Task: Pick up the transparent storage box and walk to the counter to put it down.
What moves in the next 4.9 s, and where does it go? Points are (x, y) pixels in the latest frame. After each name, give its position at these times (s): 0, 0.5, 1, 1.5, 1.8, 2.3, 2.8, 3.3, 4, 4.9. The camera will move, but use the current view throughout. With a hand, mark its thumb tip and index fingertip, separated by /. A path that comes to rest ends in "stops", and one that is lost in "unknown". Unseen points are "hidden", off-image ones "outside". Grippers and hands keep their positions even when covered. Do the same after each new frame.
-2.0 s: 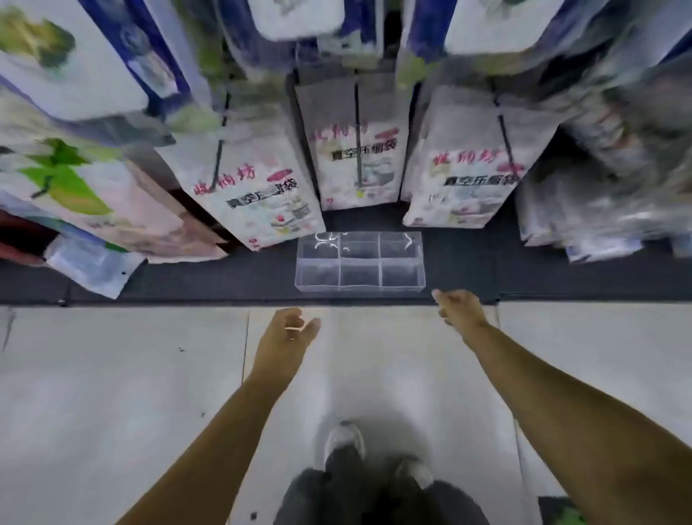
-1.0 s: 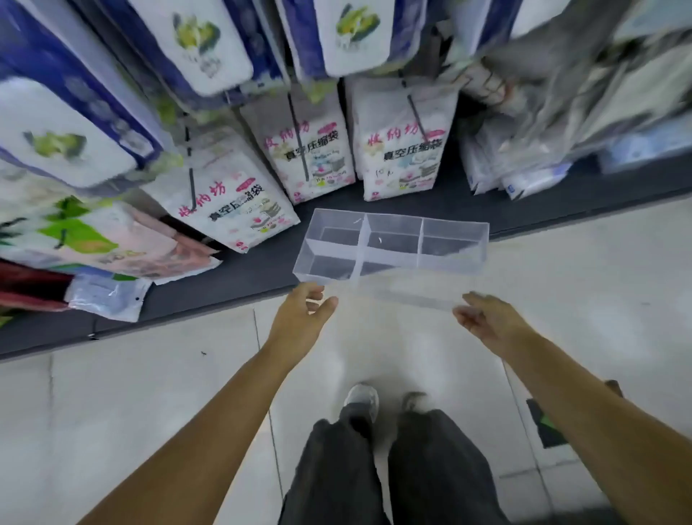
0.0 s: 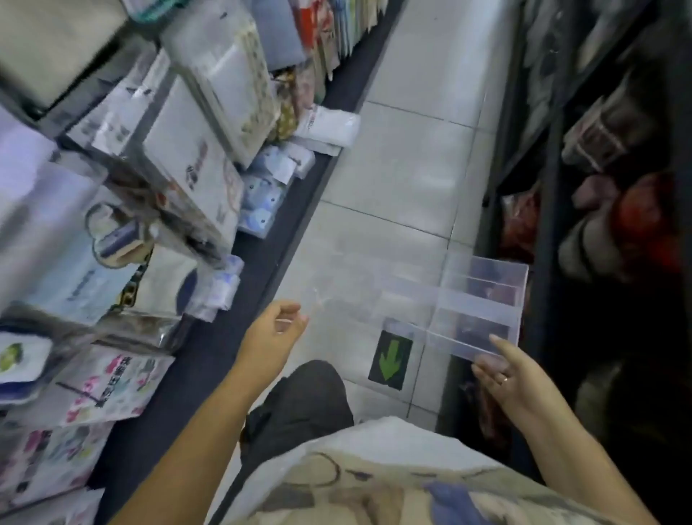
transparent storage box with compartments: (422, 298) (450, 81) outside outside outside outside outside outside outside outside
left hand: (305, 315)/(303, 309) (338, 97)/(337, 97) outside outside outside outside outside outside outside outside
right hand: (487, 337)/(484, 339) (487, 142)/(487, 148) (518, 17)/(516, 26) outside outside outside outside outside outside outside

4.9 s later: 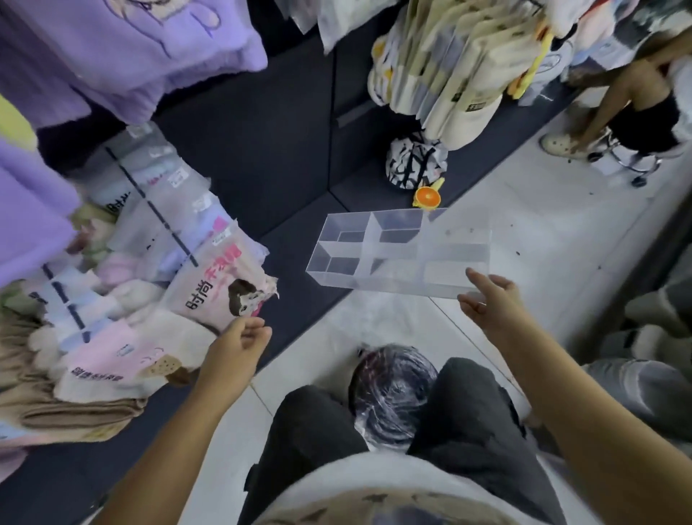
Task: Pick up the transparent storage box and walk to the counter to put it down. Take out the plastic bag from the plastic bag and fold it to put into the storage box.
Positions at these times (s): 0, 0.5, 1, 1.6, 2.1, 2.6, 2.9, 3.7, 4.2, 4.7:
transparent storage box with compartments: (400, 252) (353, 218) (316, 247) (317, 258) stops
small translucent plastic bag: hidden hidden hidden hidden hidden hidden (369, 279) (349, 286) (357, 283) (369, 298)
left hand: (267, 328)/(266, 324) (327, 294)/(321, 295) unknown
right hand: (468, 269)/(485, 277) (393, 216)/(398, 221) (341, 230)/(344, 234) (341, 239)/(340, 239) (353, 253)/(355, 245) (380, 287)/(383, 276) (359, 270)/(370, 275) (353, 292)/(351, 278) (373, 272)/(368, 261) (372, 269)/(382, 276)

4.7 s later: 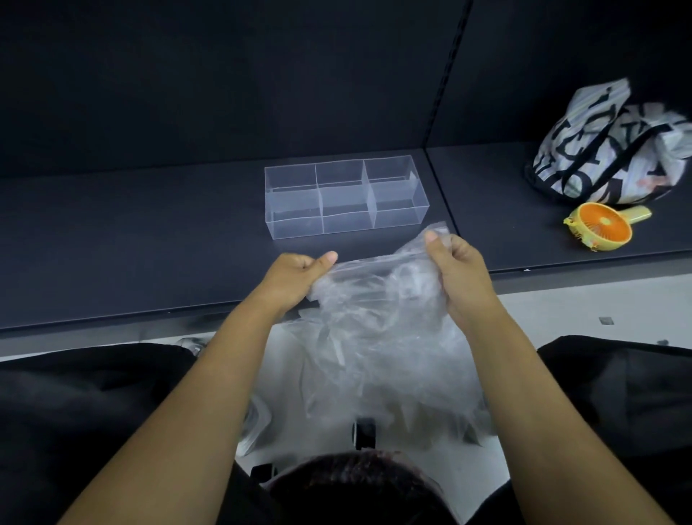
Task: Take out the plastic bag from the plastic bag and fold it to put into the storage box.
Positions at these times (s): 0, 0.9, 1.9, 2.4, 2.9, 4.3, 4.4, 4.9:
small translucent plastic bag: (381, 298) (321, 291) (315, 311) (354, 283) (333, 282) (336, 288) (337, 289) (341, 277)
left hand: (336, 253)/(306, 281) (297, 231)/(310, 240) (293, 241)/(304, 245) (291, 241)/(297, 240) (281, 257)/(286, 258) (296, 295)/(302, 313) (306, 299)/(311, 315) (289, 301)/(290, 307)
right hand: (423, 234)/(438, 262) (379, 295)/(382, 279) (362, 280)/(335, 327) (444, 231)/(446, 232) (373, 271)/(379, 243) (379, 331)/(385, 317) (376, 332)/(382, 311) (434, 291)/(438, 296)

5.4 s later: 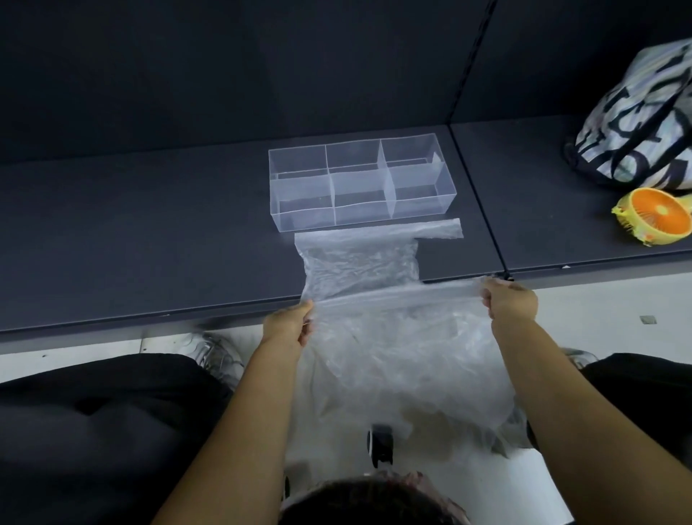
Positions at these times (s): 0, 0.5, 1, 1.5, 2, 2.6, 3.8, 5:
transparent storage box with compartments: (361, 182) (360, 178) (356, 142) stops
small translucent plastic bag: (362, 271) (364, 264) (362, 249) (357, 252) (359, 254) (365, 234) (345, 227) (361, 230)
left hand: (316, 300)/(312, 309) (371, 273)/(361, 236) (386, 260)/(376, 229) (330, 248)/(310, 220) (325, 315)/(339, 289) (304, 242)/(302, 241) (282, 220)/(305, 252) (345, 246)/(331, 213)
right hand: (486, 286)/(484, 291) (371, 218)/(370, 189) (369, 159)/(368, 141) (381, 236)/(393, 209) (375, 316)/(371, 272) (472, 223)/(469, 229) (341, 232)/(343, 218) (397, 242)/(403, 226)

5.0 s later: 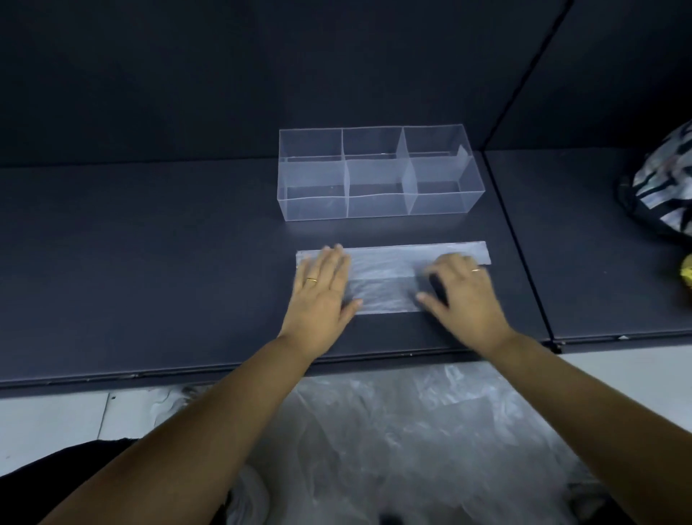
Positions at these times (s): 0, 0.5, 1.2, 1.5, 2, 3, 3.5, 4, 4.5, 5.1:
small translucent plastic bag: (378, 278) (388, 284) (388, 295) (388, 291) (401, 289) (405, 309) (402, 324) (370, 306) (378, 315) (367, 319)
left hand: (359, 297)/(343, 255) (366, 325)/(371, 304) (327, 299)/(327, 304) (299, 284)/(304, 281) (381, 339)/(364, 291) (367, 343)/(356, 295) (459, 328)/(458, 310) (383, 297)/(397, 296) (340, 289)/(337, 276) (393, 367)/(406, 369)
right hand: (422, 295)/(429, 276) (433, 307)/(431, 316) (440, 288)/(444, 304) (437, 280)/(436, 293) (371, 313)/(368, 281) (500, 336)/(501, 325) (492, 316)/(479, 325) (411, 331)/(408, 317) (411, 332)/(414, 324) (411, 331)/(413, 325)

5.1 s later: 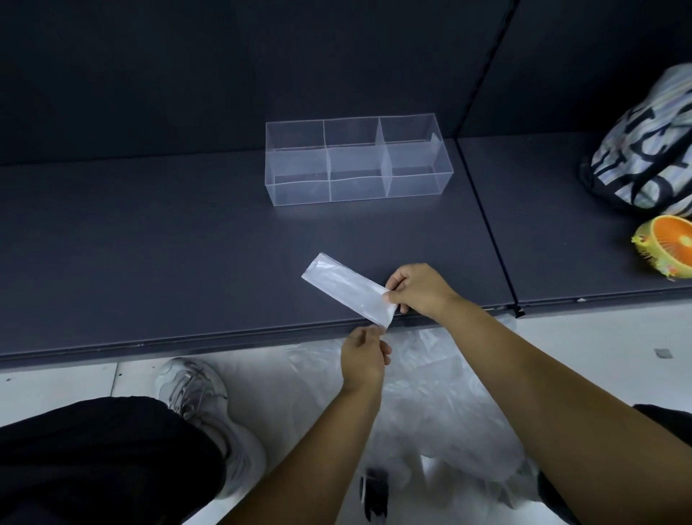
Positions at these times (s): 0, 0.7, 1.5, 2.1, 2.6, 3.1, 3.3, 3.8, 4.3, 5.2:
small translucent plastic bag: (349, 289) (352, 279) (351, 277) (352, 275) (350, 278) (360, 275) (386, 257) (415, 157) (415, 170) (418, 173)
left hand: (372, 331)/(384, 332) (371, 293)/(375, 296) (354, 271)/(332, 254) (349, 286)/(350, 261) (354, 292)/(332, 252) (362, 267)/(331, 241) (384, 253)/(383, 233) (374, 201)/(363, 161) (370, 212)/(363, 164) (372, 213)/(364, 162)
right hand: (388, 299)/(391, 293) (398, 279)/(397, 260) (368, 278)/(364, 279) (364, 271)/(363, 276) (375, 283)/(376, 278) (372, 270)/(378, 264) (392, 249)/(395, 231) (420, 153)/(428, 152) (426, 154)/(442, 156) (434, 154)/(444, 134)

